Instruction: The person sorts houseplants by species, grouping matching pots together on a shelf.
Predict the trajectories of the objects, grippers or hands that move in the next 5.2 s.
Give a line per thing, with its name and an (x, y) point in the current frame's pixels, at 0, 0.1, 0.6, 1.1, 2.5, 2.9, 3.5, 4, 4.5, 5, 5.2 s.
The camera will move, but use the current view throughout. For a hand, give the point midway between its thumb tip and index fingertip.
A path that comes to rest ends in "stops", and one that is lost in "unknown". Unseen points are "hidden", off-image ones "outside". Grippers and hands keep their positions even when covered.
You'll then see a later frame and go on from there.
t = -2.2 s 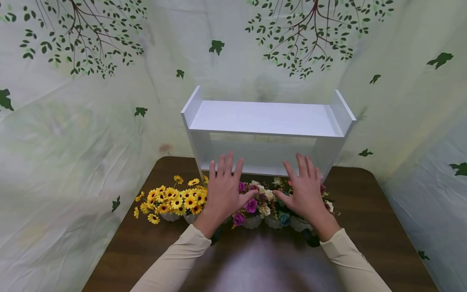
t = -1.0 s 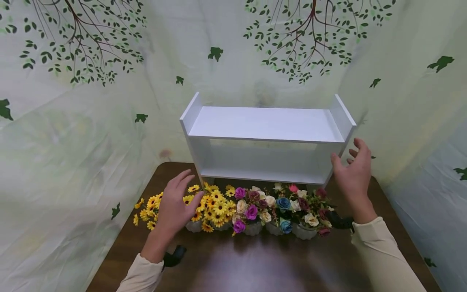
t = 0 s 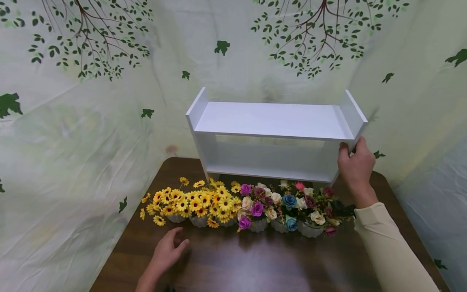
yellow sunflowers in white pot with twine: (167, 204) (167, 204) (167, 204) (168, 202) (142, 200) (145, 185) (151, 149) (193, 97) (243, 86) (273, 91) (286, 94)
left hand: (178, 232) (175, 231) (166, 209) (170, 205) (143, 196) unknown

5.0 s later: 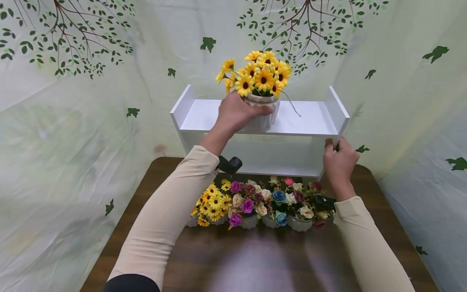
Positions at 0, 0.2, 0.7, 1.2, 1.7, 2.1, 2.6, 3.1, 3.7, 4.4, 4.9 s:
yellow sunflowers in white pot with twine: (259, 88) (272, 91) (294, 95) (317, 96) stops
yellow sunflowers in white pot: (195, 213) (195, 213) (195, 213) (195, 213) (195, 213) (195, 213) (195, 213) (195, 213) (195, 213) (195, 213) (188, 198)
left hand: (257, 101) (268, 103) (290, 105) (311, 107) (314, 105) (314, 102) (310, 102) (259, 135) (181, 219) (182, 210) (187, 209)

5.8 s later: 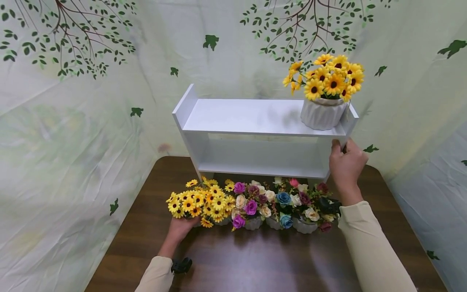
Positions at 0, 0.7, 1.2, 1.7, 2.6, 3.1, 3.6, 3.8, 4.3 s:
yellow sunflowers in white pot: (187, 204) (169, 202) (151, 201) (172, 162) (217, 78) (231, 70) (241, 74) (251, 78) (263, 83)
left hand: (189, 209) (168, 205) (153, 202) unknown

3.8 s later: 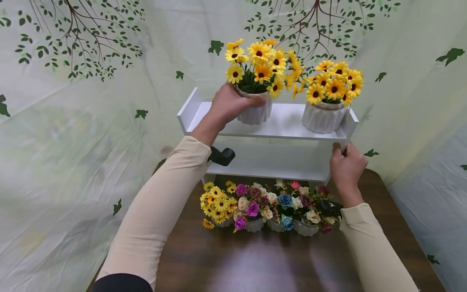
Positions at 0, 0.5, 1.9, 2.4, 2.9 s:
yellow sunflowers in white pot: (256, 82) (267, 87) (263, 89) stops
left hand: (250, 89) (260, 94) (247, 95) (209, 142) (186, 219)

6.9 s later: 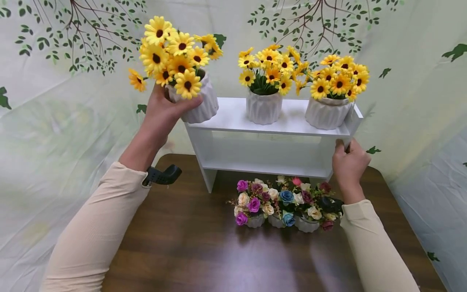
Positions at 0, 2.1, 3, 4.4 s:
yellow sunflowers in white pot: (182, 72) (212, 82) stops
left hand: (185, 83) (213, 92) (204, 102) (239, 215)

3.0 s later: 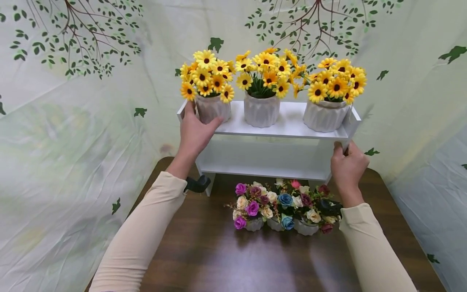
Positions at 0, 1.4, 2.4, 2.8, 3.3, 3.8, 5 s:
purple and cream roses in white pot: (252, 207) (252, 207) (251, 206) (236, 205) (220, 197) (228, 187) (273, 158)
left hand: (201, 106) (238, 219) (248, 211) (236, 213) (224, 203) (231, 193) (270, 167)

